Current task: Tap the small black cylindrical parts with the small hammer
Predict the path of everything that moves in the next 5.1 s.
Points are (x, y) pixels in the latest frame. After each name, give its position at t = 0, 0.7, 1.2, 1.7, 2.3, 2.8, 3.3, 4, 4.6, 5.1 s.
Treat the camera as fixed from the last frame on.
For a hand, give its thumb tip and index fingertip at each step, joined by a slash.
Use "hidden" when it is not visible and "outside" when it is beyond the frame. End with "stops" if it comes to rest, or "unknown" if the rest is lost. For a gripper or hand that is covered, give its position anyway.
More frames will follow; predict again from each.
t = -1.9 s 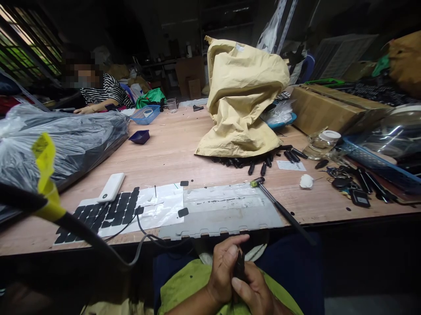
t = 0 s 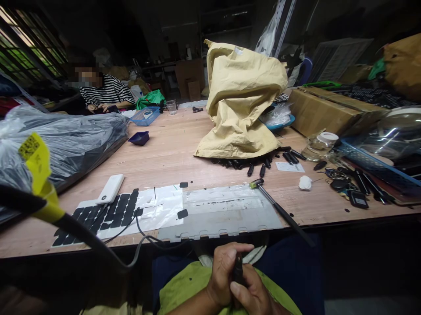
black cylindrical part: (238, 267) (237, 262) (240, 251) (241, 255) (232, 252) hidden hidden hidden hidden hidden
black cylindrical part: hidden hidden hidden hidden hidden hidden hidden (231, 185) (226, 200) (225, 204)
left hand: (228, 251)/(245, 249) (220, 235)/(244, 247) (239, 256)/(246, 254) (247, 263)/(246, 269) (227, 244)/(230, 239) (217, 209)/(222, 211) (219, 206)/(222, 204) (218, 203)/(216, 191) (219, 204)/(222, 199) (222, 208)/(225, 201)
right hand: (233, 285)/(230, 295) (229, 274)/(230, 286) (230, 266)/(230, 277) (233, 273)/(221, 269) (224, 262)/(240, 274) (221, 264)/(233, 274) (231, 175)/(228, 163) (232, 188)/(228, 183) (228, 204)/(223, 196) (226, 206)/(223, 202)

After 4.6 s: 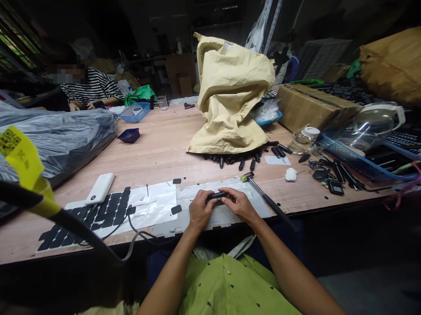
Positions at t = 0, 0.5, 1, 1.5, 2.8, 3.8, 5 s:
small hammer: (268, 200) (268, 200) (268, 200) (268, 200) (268, 199) (243, 212) (256, 195)
black cylindrical part: (218, 195) (218, 198) (223, 200) (221, 201) (217, 200) (218, 198) (223, 216)
left hand: (212, 199)/(215, 194) (215, 202)/(218, 196) (213, 204)/(218, 200) (214, 205)/(218, 205) (215, 202)/(217, 198) (220, 199)/(221, 196) (225, 221)/(226, 215)
right hand: (221, 198)/(215, 191) (219, 200)/(216, 197) (216, 201)/(218, 200) (218, 202)/(221, 205) (262, 195)/(263, 195) (243, 215)/(235, 200) (257, 196)/(252, 190)

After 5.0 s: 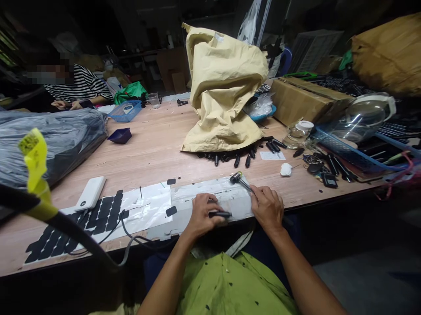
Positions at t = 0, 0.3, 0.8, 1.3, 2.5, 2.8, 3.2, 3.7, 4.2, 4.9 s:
small hammer: (252, 192) (252, 192) (247, 192) (248, 192) (236, 203) (237, 205) (232, 204) (259, 189) (257, 184) (254, 185)
black cylindrical part: hidden hidden hidden (213, 177) (212, 193) (213, 193) (214, 192) (215, 192) hidden hidden
left hand: (222, 219)/(223, 212) (217, 249)/(226, 238) (215, 163)/(211, 162) (211, 182)/(210, 182) (213, 194)/(215, 190) (214, 194)/(216, 190) (212, 195)/(215, 193) (213, 195)/(215, 190) (220, 242)/(223, 233) (208, 157)/(207, 158)
right hand: (254, 192)/(248, 186) (253, 193)/(247, 187) (250, 193)/(245, 187) (250, 193)/(245, 187) (239, 202)/(229, 195) (239, 205)/(228, 197) (235, 206)/(224, 199) (258, 185)/(254, 183) (253, 186)/(250, 186) (251, 187)/(246, 189)

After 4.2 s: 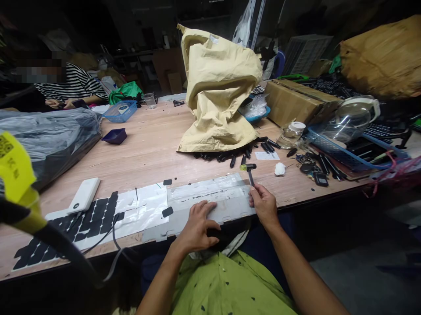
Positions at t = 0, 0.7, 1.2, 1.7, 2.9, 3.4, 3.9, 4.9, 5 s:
small hammer: (253, 184) (250, 185) (249, 183) (249, 183) (252, 184) (246, 193) (240, 203) (236, 200) (241, 195)
black cylindrical part: hidden hidden (208, 175) (207, 180) (212, 193) (213, 194) (215, 193) stops
left hand: (217, 242)/(220, 233) (205, 158)/(204, 159) (202, 177)/(204, 177) (204, 186)/(203, 176) (211, 197)/(211, 193) (212, 196)/(213, 193) stops

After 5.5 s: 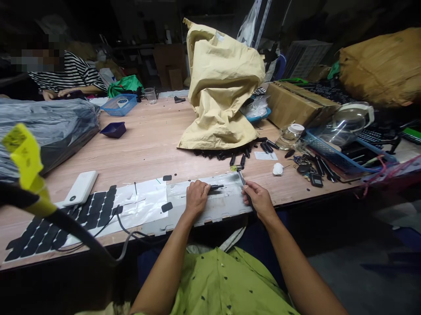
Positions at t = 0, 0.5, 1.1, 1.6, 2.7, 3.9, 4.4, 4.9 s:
small hammer: (244, 185) (243, 184) (243, 183) (243, 182) (237, 198) (247, 187) (243, 182) (242, 182)
black cylindrical part: hidden hidden hidden (210, 178) (213, 189) (215, 185) (208, 211) hidden
left hand: (207, 185)/(209, 190) (218, 240)/(215, 230) (209, 157)/(207, 157) (207, 183)/(208, 180) (212, 193)/(214, 188) (208, 184)/(211, 191) (219, 216)/(217, 215) (213, 181)/(211, 178)
right hand: (240, 185)/(239, 181) (240, 186)/(238, 184) (240, 186)/(236, 185) (240, 185)/(236, 185) (237, 199)/(229, 191) (243, 182)/(241, 179) (240, 184)/(239, 181) (240, 185)/(237, 182)

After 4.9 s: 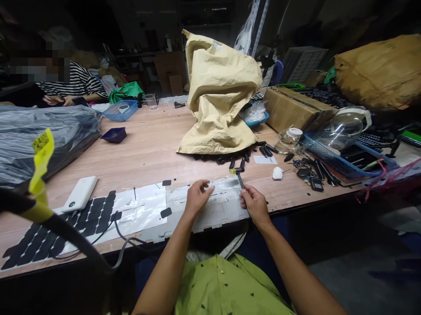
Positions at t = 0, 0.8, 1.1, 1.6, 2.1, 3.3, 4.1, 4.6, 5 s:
small hammer: (243, 186) (242, 186) (241, 186) (242, 186) (243, 187) (243, 199) (235, 205) (233, 206) (248, 188)
black cylindrical part: hidden (195, 164) (205, 180) (207, 189) (211, 193) (213, 192) (212, 195) stops
left hand: (213, 186)/(211, 183) (195, 169)/(195, 166) (202, 185)/(204, 180) (204, 195)/(206, 187) (208, 198)/(210, 190) (209, 196)/(212, 191) (209, 198)/(214, 193) stops
right hand: (240, 189)/(238, 186) (240, 190)/(236, 188) (239, 189)/(236, 187) (239, 189)/(236, 186) (240, 189)/(237, 187) (240, 201)/(236, 194) (236, 207)/(227, 200) (232, 207)/(225, 200) (246, 188)/(244, 186)

